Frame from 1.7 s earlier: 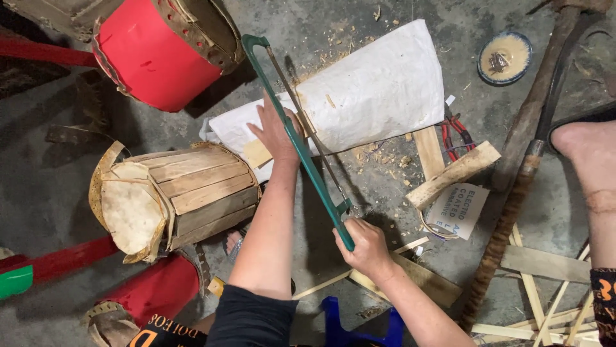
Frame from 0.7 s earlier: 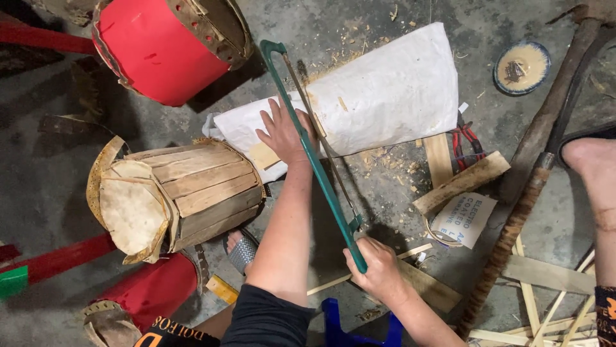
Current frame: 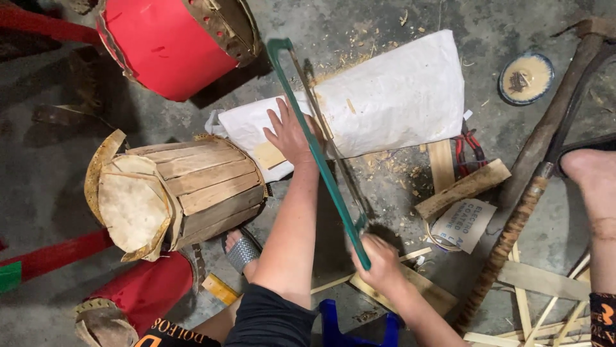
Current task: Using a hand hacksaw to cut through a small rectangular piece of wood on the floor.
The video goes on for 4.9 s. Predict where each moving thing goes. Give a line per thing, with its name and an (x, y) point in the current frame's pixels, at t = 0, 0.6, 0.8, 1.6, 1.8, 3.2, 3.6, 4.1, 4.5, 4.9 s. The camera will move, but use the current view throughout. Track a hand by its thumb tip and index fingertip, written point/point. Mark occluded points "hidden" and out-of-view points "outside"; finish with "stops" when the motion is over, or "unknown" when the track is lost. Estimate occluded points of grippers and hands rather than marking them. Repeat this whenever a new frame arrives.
green-framed hacksaw: (320, 154) (319, 153) (302, 116) (299, 99) (322, 149) (305, 125) (324, 160) (338, 155) (372, 151) (360, 147)
right hand: (355, 248)/(356, 247) (350, 245)/(354, 250) (333, 203)/(343, 214) (329, 194)/(338, 206) (348, 243)/(356, 251) (335, 216)/(346, 227) (356, 253)/(361, 260) (369, 245)/(369, 250) (389, 248)/(391, 255) (386, 231)/(389, 222)

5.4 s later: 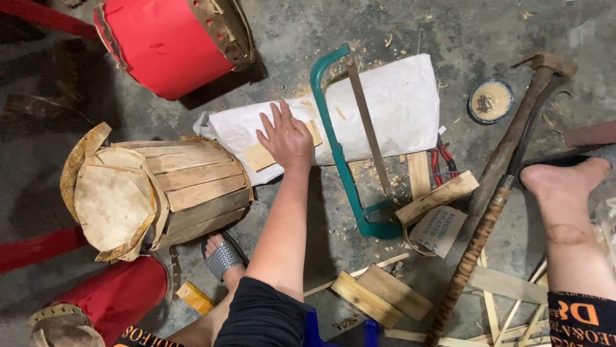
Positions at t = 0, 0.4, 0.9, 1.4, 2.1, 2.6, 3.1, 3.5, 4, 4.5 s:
green-framed hacksaw: (345, 147) (345, 147) (345, 147) (345, 147) (345, 147) (345, 147) (344, 146) (354, 156) (332, 146) (309, 159)
right hand: (590, 153)/(567, 139) (592, 144)/(572, 122) (591, 143)/(569, 123) (587, 139)/(570, 121) (541, 152)/(562, 137) (378, 241)/(380, 221) (377, 242)/(375, 225) (376, 254)/(382, 233) (352, 242)/(356, 243) (339, 251)/(343, 247)

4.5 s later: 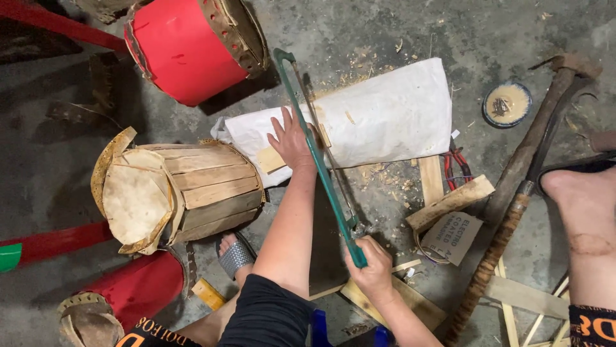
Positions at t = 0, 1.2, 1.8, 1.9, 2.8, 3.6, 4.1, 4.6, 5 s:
green-framed hacksaw: (320, 160) (326, 165) (353, 154) (349, 154) (346, 155) (334, 125) (325, 103) (338, 118) (356, 146)
small rectangular piece of pale wood: (294, 148) (292, 150) (302, 145) (302, 145) (305, 147) (307, 147) stops
left hand: (308, 127)/(293, 105) (302, 124)/(294, 107) (314, 119)/(300, 105) (312, 123)/(299, 108) (311, 126)/(297, 111) (312, 125)/(302, 110) stops
right hand: (348, 251)/(352, 247) (351, 255)/(351, 250) (372, 253)/(369, 251) (372, 251)/(369, 249) (373, 241)/(375, 250) (359, 203)/(361, 220) (348, 176)/(354, 195) (364, 202)/(365, 213) (379, 235)/(382, 244)

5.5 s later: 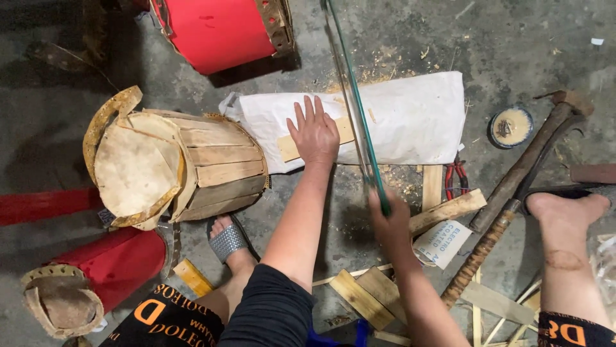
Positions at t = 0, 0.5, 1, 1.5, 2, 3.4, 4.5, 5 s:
green-framed hacksaw: (357, 101) (352, 84) (365, 116) (375, 153) (369, 127) (372, 142) (366, 138) (360, 108)
right hand: (372, 188)/(373, 210) (369, 164)/(370, 188) (380, 203)/(379, 222) (387, 246)/(385, 248) (381, 219)/(382, 234) (388, 233)/(382, 247) (378, 234)/(378, 246) (371, 193)/(367, 207)

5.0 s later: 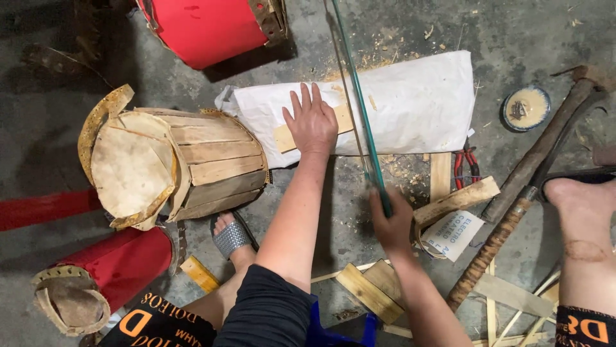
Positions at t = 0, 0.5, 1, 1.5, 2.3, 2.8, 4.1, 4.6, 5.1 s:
green-framed hacksaw: (359, 98) (365, 121) (369, 137) (356, 99) (366, 140) (356, 76) (355, 69) (364, 87) (381, 155)
left hand: (323, 104)/(315, 85) (321, 98)/(311, 83) (326, 109)/(315, 87) (327, 108)/(318, 87) (325, 109)/(312, 91) (332, 109)/(322, 88) (331, 108)/(322, 88) (333, 110)/(322, 89) (337, 109)/(324, 88)
right hand: (372, 188)/(368, 202) (381, 220)/(381, 234) (384, 240)/(382, 241) (370, 187)/(369, 204) (383, 237)/(382, 235) (371, 161)/(370, 183) (365, 158)/(362, 171) (378, 170)/(376, 193) (394, 257)/(391, 255)

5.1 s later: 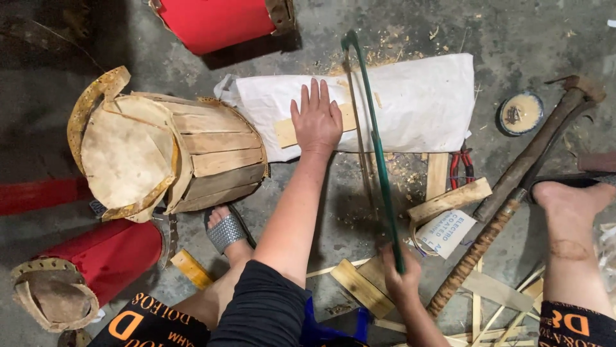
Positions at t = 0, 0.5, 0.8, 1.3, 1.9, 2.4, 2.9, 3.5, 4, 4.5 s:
green-framed hacksaw: (376, 152) (374, 112) (367, 103) (375, 157) (375, 134) (361, 68) (358, 78) (364, 122) (376, 137) (376, 128)
right hand: (386, 254)/(383, 252) (382, 214)/(378, 226) (371, 201)/(373, 213) (382, 255)/(380, 255) (381, 233)/(382, 242) (368, 159)/(363, 176) (368, 165)/(367, 185) (375, 223)/(377, 230) (385, 238)/(383, 243) (383, 235)/(379, 237)

